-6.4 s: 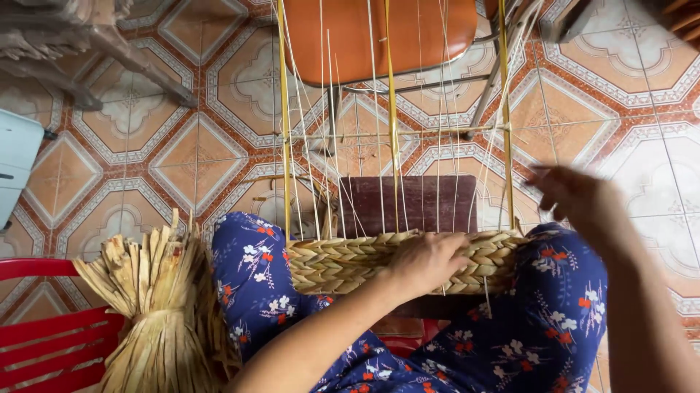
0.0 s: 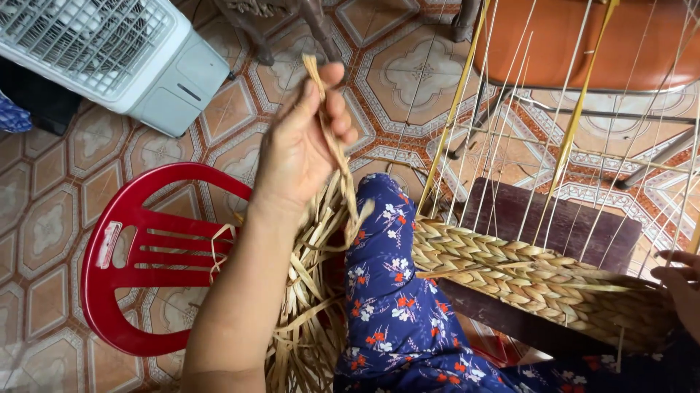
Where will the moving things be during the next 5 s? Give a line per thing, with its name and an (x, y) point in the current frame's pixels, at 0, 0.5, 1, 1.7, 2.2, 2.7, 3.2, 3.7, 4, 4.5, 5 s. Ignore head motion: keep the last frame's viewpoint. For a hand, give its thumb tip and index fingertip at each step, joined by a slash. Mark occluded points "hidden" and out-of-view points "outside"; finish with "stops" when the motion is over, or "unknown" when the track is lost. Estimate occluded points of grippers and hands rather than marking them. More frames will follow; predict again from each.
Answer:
short twisted dried strand: (341, 162) (440, 131) (436, 154) stops
long dried water hyacinth strand: hidden hidden (277, 257) (441, 243) (407, 245) (447, 252) (440, 245) (424, 246) (434, 254) (437, 257) (426, 259)
left hand: (309, 84)/(337, 72) (312, 142)/(307, 115) (267, 223)/(251, 234) (632, 269)/(665, 253) (662, 295)/(659, 294) (651, 292)/(636, 290) (607, 278)/(607, 275) (642, 270)/(619, 282) (663, 249)/(636, 258) (611, 265)/(613, 250) (628, 299)/(620, 270)

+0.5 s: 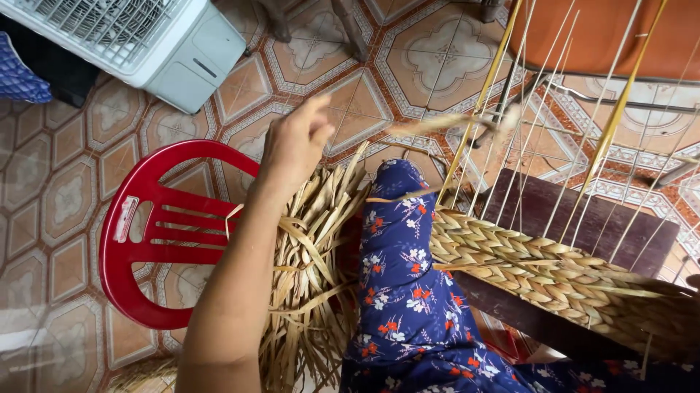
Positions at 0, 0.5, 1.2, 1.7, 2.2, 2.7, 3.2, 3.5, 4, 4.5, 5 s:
short twisted dried strand: (459, 122) (453, 146) stops
long dried water hyacinth strand: hidden (288, 243) (463, 238) (422, 238) (462, 247) (455, 240) (439, 240) (448, 249) (451, 252) (440, 253) (442, 255)
left hand: (331, 128)/(328, 100) (279, 209)/(263, 219) (665, 276)/outside (685, 302)/(682, 301) (672, 299)/(657, 295) (628, 282)/(627, 279) (666, 276)/(641, 287) (690, 255)/(659, 263) (632, 269)/(636, 254) (649, 305)/(643, 275) (617, 288)/(633, 269)

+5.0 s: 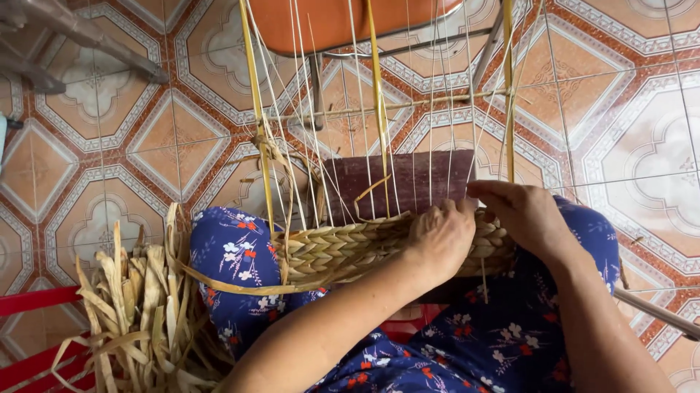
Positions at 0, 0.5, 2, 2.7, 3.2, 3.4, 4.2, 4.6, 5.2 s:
long dried water hyacinth strand: (301, 287) (319, 195) (378, 70) (329, 199) (326, 203) (316, 189) (321, 188) (318, 195) (358, 206)
left hand: (451, 230)/(456, 206) (472, 203)/(459, 196) (473, 210)/(499, 176) (429, 226)/(414, 222) (430, 225)/(429, 217) (408, 204)/(408, 205) (400, 129)/(445, 135) (420, 195)/(415, 192) (237, 140)/(204, 122)
right hand: (485, 200)/(474, 185) (473, 203)/(473, 192) (470, 199)/(475, 193) (468, 198)/(474, 192) (486, 187)/(481, 182) (455, 216)/(451, 197) (451, 193)/(453, 184) (453, 198)/(455, 190) (455, 195)/(458, 190)

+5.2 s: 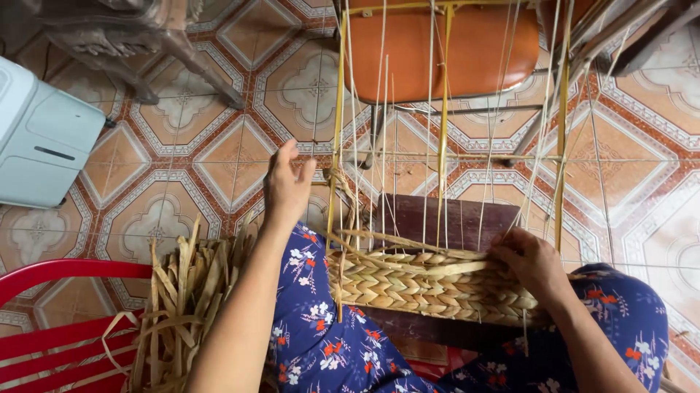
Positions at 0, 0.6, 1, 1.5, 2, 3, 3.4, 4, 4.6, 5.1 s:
long dried water hyacinth strand: (399, 241) (405, 243) (405, 244) (406, 243) (278, 191) (459, 246) (432, 193) (311, 180) (349, 238) (352, 236)
left hand: (311, 160)/(288, 140) (298, 144)/(301, 149) (84, 121)/(92, 119) (285, 178)/(285, 148) (216, 148)/(217, 148) (452, 243)/(461, 237) (478, 230)/(488, 234) (471, 252)/(463, 212) (451, 250)/(454, 242) (464, 249)/(453, 249)
right hand: (495, 249)/(497, 245) (498, 249)/(498, 248) (500, 251)/(500, 249) (501, 250)/(501, 249) (498, 247)/(498, 244) (488, 257)/(485, 244) (498, 246)/(496, 238) (486, 253)/(479, 247) (487, 256)/(474, 241) (476, 245)/(478, 246)

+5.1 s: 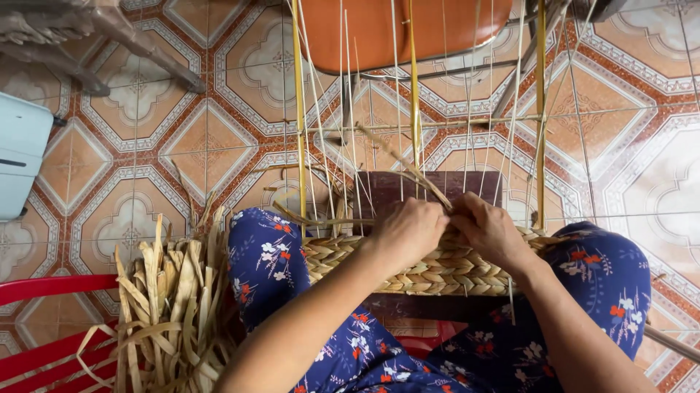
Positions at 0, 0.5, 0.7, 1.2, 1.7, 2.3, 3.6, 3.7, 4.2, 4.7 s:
long dried water hyacinth strand: (328, 223) (354, 187) hidden hidden hidden (331, 184) (336, 234) (341, 236) (356, 232) (406, 224)
left hand: (443, 221)/(433, 223) (461, 201)/(479, 207) (444, 218)/(451, 190) (432, 230)/(439, 219) (428, 247)/(428, 225) (434, 221)/(420, 215) (428, 239)/(414, 214) (415, 237)/(413, 216) (415, 250)/(413, 238) (395, 227)/(391, 223)
right hand: (456, 214)/(458, 215) (463, 216)/(458, 218) (453, 219)/(448, 219) (454, 218)/(455, 217) (449, 206)/(453, 208) (435, 216)/(435, 210) (437, 210)/(442, 207) (436, 210)/(441, 208) (438, 207)/(443, 206) (444, 208)/(439, 200)

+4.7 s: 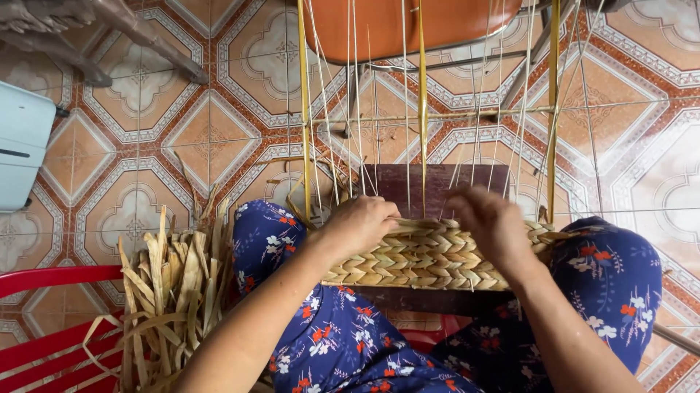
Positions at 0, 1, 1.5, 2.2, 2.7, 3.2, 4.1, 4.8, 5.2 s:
long dried water hyacinth strand: (410, 224) hidden hidden hidden (384, 238) (376, 233) hidden hidden hidden
left hand: (399, 227)/(395, 223) (416, 227)/(419, 230) unknown
right hand: (449, 208)/(445, 201) (429, 251)/(426, 247) unknown

